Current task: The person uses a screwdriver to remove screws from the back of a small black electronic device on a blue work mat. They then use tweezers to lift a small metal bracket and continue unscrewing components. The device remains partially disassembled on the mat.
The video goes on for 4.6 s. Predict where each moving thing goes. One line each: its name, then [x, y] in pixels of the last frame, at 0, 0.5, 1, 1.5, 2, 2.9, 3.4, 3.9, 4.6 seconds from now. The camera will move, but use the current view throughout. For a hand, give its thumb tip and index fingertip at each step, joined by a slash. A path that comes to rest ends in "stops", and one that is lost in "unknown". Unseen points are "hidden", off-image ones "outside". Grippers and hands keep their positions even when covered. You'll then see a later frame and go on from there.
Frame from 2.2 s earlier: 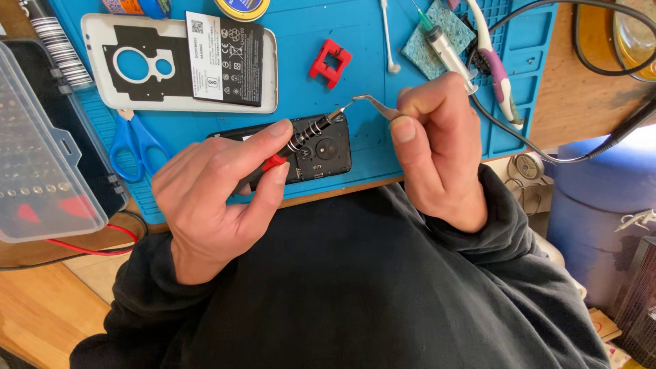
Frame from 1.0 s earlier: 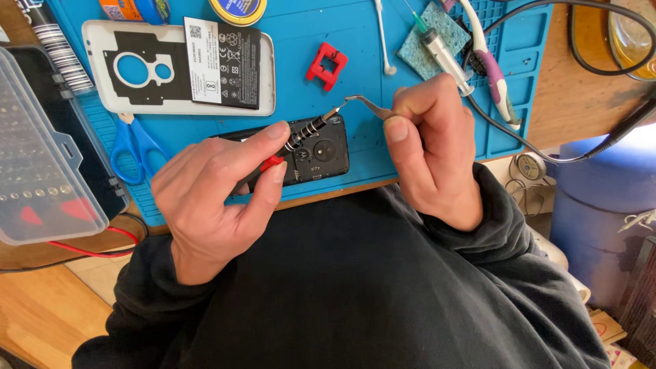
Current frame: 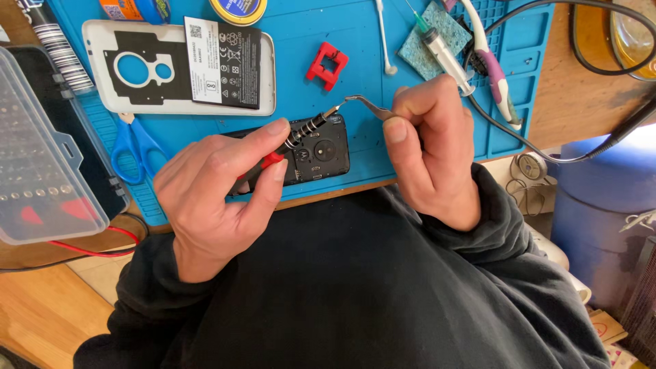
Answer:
red and black precision screwdriver: [271, 160] [272, 160] [269, 158] [260, 155] [299, 158] [399, 174] [418, 174] [423, 183] [377, 195]
curved metal tweezers: [380, 111] [380, 111] [420, 95] [406, 112] [391, 108] stops
left hand: [280, 152]/[277, 131] [280, 152]/[277, 131] [279, 159]/[275, 134] [271, 158]/[263, 135] [294, 176]/[281, 132] [344, 189]/[334, 167] [279, 170]/[263, 160] [269, 158]/[291, 149] [275, 177]/[284, 183]
right hand: [396, 122]/[404, 125] [396, 123]/[402, 121] [423, 115]/[437, 111] [399, 117]/[428, 110] [377, 192]/[368, 169] [443, 210]/[465, 177] [479, 203]/[493, 164] [468, 219]/[486, 190] [418, 224]/[428, 204]

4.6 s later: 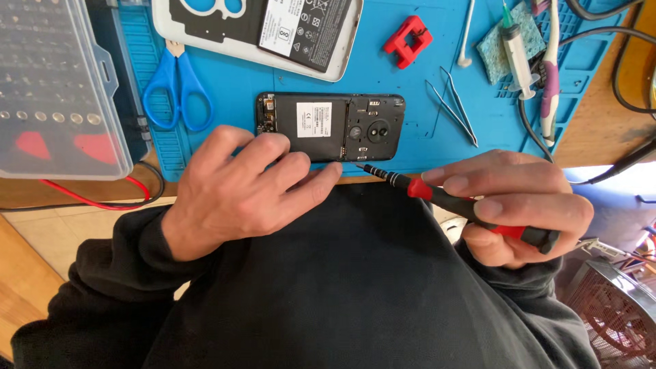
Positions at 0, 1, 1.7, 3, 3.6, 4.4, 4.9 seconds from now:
red and black precision screwdriver: [436, 195] [424, 191] [422, 192] [413, 195] [373, 222] [372, 218] [383, 209]
left hand: [325, 159]/[332, 167] [314, 146]/[331, 160] [315, 144]/[333, 159] [315, 143]/[336, 158] [319, 151]/[322, 165] [309, 150]/[313, 166] [298, 143]/[313, 162]
right hand: [476, 231]/[494, 212] [458, 222]/[480, 205] [458, 229]/[472, 212] [397, 221]/[495, 253] [431, 286]/[448, 301] [451, 281]/[454, 287] [373, 217]/[464, 285]

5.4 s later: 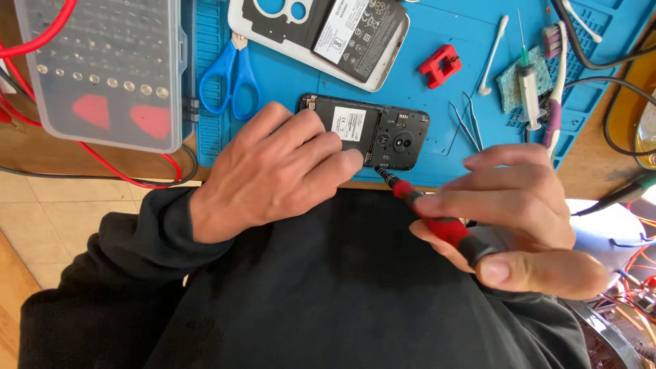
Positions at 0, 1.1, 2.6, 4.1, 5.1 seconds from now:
red and black precision screwdriver: [420, 206] [425, 203] [450, 223] [445, 210] [418, 203]
left hand: [349, 142]/[340, 155] [349, 141]/[343, 153] [439, 284]/[452, 272] [433, 241]/[445, 256] [412, 237]/[423, 254]
right hand: [414, 228]/[500, 263] [412, 231]/[508, 255] [529, 173]/[622, 162] [518, 148]/[587, 131] [511, 146]/[576, 130]

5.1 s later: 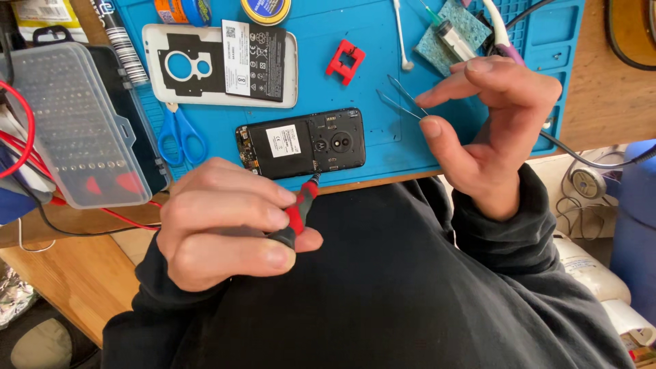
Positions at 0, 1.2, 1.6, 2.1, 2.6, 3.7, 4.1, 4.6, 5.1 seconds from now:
red and black precision screwdriver: [302, 203] [313, 223] [295, 215] [291, 212] [292, 206] [294, 206] [292, 211] [390, 174] [495, 154]
left hand: [327, 234]/[281, 251] [317, 219]/[288, 174] [259, 151]/[269, 142] [284, 150]/[289, 129] [271, 147]/[278, 120] [281, 145]/[281, 119] [286, 152]/[288, 116] [290, 156]/[290, 118] [301, 163]/[299, 173]
right hand: [428, 116]/[479, 79] [340, 242]/[328, 251] [345, 240]/[312, 245] [303, 230]/[318, 255] [307, 222]/[304, 245] [309, 211]/[311, 250] [307, 216]/[303, 261] [420, 183]/[489, 175] [515, 189]/[575, 164]

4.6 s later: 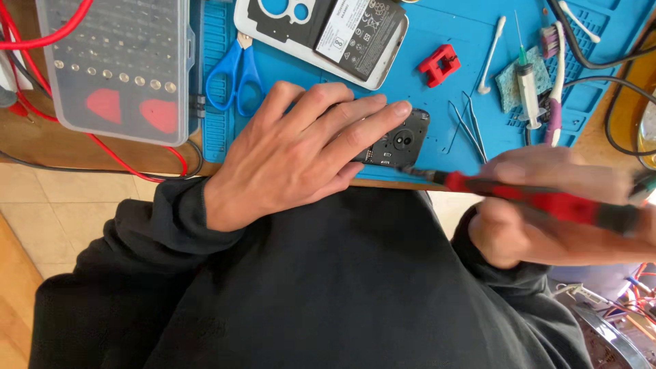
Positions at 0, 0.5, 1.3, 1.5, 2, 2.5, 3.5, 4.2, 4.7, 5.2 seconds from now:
red and black precision screwdriver: [492, 188] [569, 191] [363, 176] [332, 156] [340, 148] [356, 131] stops
curved metal tweezers: [472, 128] [472, 128] [472, 128] [473, 130] [524, 93] [508, 83] [482, 109] [452, 120] stops
left hand: [355, 140]/[402, 104] [375, 152]/[370, 161] [391, 161]/[371, 146] [359, 151]/[335, 139] [368, 151]/[359, 134] [385, 128]/[381, 119] [381, 133]/[381, 121] [380, 140]/[382, 136] [381, 136]/[381, 135] [382, 142]/[383, 132]
right hand: [502, 201]/outside [578, 224]/[641, 215] [474, 134]/[508, 127] [463, 132]/[497, 140] [522, 103]/[533, 94] [495, 82]/[501, 75] [479, 112]/[497, 124] [444, 114]/[464, 135] [441, 110]/[459, 127] [441, 112]/[460, 124]

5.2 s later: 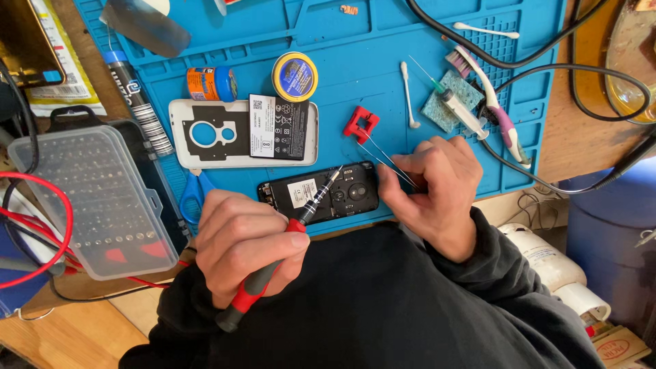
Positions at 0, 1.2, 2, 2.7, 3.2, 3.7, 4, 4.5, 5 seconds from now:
red and black precision screwdriver: [282, 244] [284, 234] [305, 246] [255, 264] [233, 255] [245, 258] [299, 264] [449, 182] [535, 117]
curved metal tweezers: [391, 164] [401, 166] [402, 228] [409, 206] [394, 197] [433, 163] [419, 169] stops
left hand: [304, 243]/[303, 234] [306, 228]/[307, 224] [360, 232]/[340, 202] [284, 263]/[292, 236] [246, 286]/[260, 215] [255, 278]/[258, 237] [328, 280]/[314, 233] [337, 237]/[321, 207] [321, 215]/[293, 189]
right hand: [381, 163]/[401, 168] [398, 173]/[410, 167] [418, 236]/[408, 226] [405, 211]/[410, 195] [404, 200]/[410, 187] [435, 163]/[448, 159] [423, 208]/[435, 181] [499, 206]/[495, 166] [575, 165]/[579, 125]

